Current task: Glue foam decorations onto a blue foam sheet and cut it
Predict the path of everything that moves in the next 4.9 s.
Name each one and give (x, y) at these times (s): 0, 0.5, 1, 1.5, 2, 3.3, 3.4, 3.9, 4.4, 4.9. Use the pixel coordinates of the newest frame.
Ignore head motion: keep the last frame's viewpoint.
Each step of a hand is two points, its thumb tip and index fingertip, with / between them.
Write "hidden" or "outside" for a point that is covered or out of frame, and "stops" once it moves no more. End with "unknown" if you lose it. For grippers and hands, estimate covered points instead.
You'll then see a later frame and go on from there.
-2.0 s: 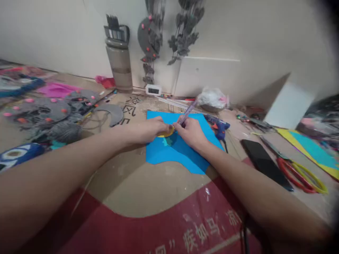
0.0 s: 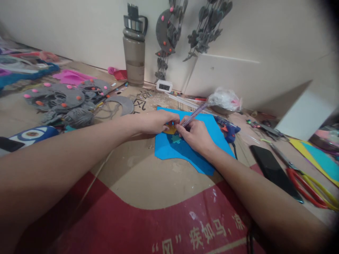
purple pen: (195, 114) (194, 115) (191, 116) (191, 117) (196, 121) (202, 109) (200, 109) (197, 109) (195, 108) (190, 109)
left hand: (167, 129)/(174, 128) (170, 131)/(175, 129) (168, 130)/(174, 129) (167, 130)/(174, 130) (167, 130)/(173, 130) (169, 137)/(173, 138) (172, 139)/(174, 137) (180, 148)/(176, 135) stops
right hand: (176, 126)/(179, 132) (174, 126)/(176, 133) (170, 126)/(173, 133) (169, 126)/(172, 132) (174, 126)/(174, 136) (187, 112)/(186, 118) (186, 113)/(184, 118) (184, 114)/(185, 123) (182, 115)/(184, 122) (179, 116)/(179, 122)

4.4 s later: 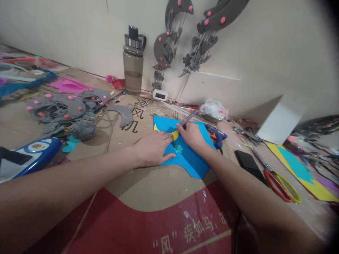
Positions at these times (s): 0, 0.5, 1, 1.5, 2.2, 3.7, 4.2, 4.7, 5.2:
purple pen: (188, 119) (184, 119) (180, 118) (183, 120) (188, 125) (188, 118) (183, 119) (182, 119) (177, 120)
left hand: (176, 156)/(172, 142) (176, 156)/(172, 142) (175, 155)/(171, 143) (174, 156)/(171, 144) (173, 156)/(171, 144) (168, 149)/(164, 141) stops
right hand: (177, 124)/(178, 130) (174, 125)/(174, 130) (170, 125)/(171, 131) (171, 126)/(172, 130) (175, 123)/(175, 126) (174, 124)/(174, 129) (171, 126)/(172, 130) (170, 125)/(172, 131) (167, 125)/(168, 131)

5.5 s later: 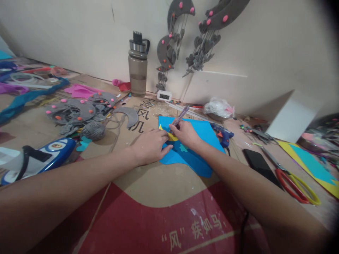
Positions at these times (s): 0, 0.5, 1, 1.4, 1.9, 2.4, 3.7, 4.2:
purple pen: (180, 118) (176, 117) (174, 116) (173, 115) (171, 113) (171, 112) stops
right hand: (169, 125)/(170, 130) (166, 123)/(167, 129) (165, 123)/(165, 128) (164, 122)/(165, 127) (162, 120)/(163, 126) (161, 118)/(163, 124) stops

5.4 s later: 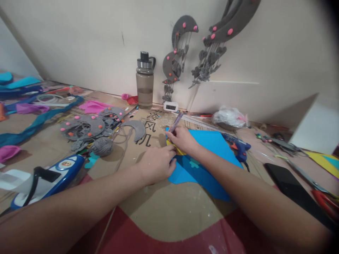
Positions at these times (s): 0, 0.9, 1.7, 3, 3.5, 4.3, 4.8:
purple pen: (175, 124) (177, 124) (173, 124) (187, 132) (197, 143) (197, 140) (195, 138)
left hand: (175, 160)/(175, 156) (175, 160)/(176, 155) (175, 159)/(176, 154) (174, 159)/(175, 156) (175, 159)/(176, 155) (203, 177)/(186, 161) (205, 180)/(185, 160)
right hand: (166, 133)/(169, 139) (166, 133)/(168, 138) (165, 133)/(168, 138) (174, 136)/(174, 137) (183, 144)/(181, 145) stops

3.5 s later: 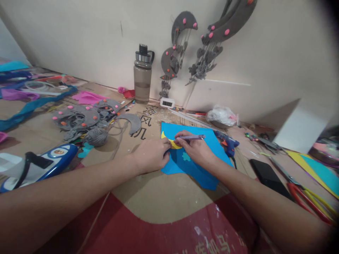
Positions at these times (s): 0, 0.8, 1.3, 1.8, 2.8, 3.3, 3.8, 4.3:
purple pen: (190, 138) (191, 135) (189, 133) (178, 130) (174, 129) (174, 127) (173, 125) (172, 124)
left hand: (168, 152)/(170, 149) (194, 169)/(179, 155) (196, 172)/(178, 153) (194, 170)/(179, 157) stops
right hand: (177, 138)/(175, 139) (177, 137)/(176, 139) (176, 136)/(175, 138) (165, 138)/(167, 141) (164, 139)/(165, 142) (163, 137)/(165, 140) (162, 135)/(164, 138) (162, 134)/(163, 137)

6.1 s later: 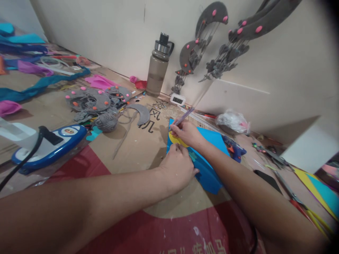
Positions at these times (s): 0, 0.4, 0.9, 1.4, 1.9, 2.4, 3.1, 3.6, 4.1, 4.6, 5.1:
purple pen: (183, 119) (182, 118) (181, 118) (184, 118) (183, 117) (181, 118) (235, 133) (214, 138) (213, 137) (234, 138) (229, 139)
left hand: (197, 171)/(183, 157) (197, 171)/(183, 157) (196, 171)/(183, 157) (197, 171)/(183, 157) (196, 171)/(183, 158) (197, 171)/(183, 158) (195, 166)/(182, 156) (188, 153)/(181, 151) (178, 140)/(181, 143) (179, 142)/(180, 146) (175, 142)/(180, 145)
right hand: (170, 126)/(172, 131) (170, 126)/(171, 130) (170, 126)/(173, 132) (170, 127)/(172, 131) (170, 125)/(172, 131) (170, 128)/(172, 132) (220, 124)/(215, 124) (201, 133)/(198, 134) (201, 132)/(198, 135) (225, 129)/(221, 130) (220, 130)/(215, 128)

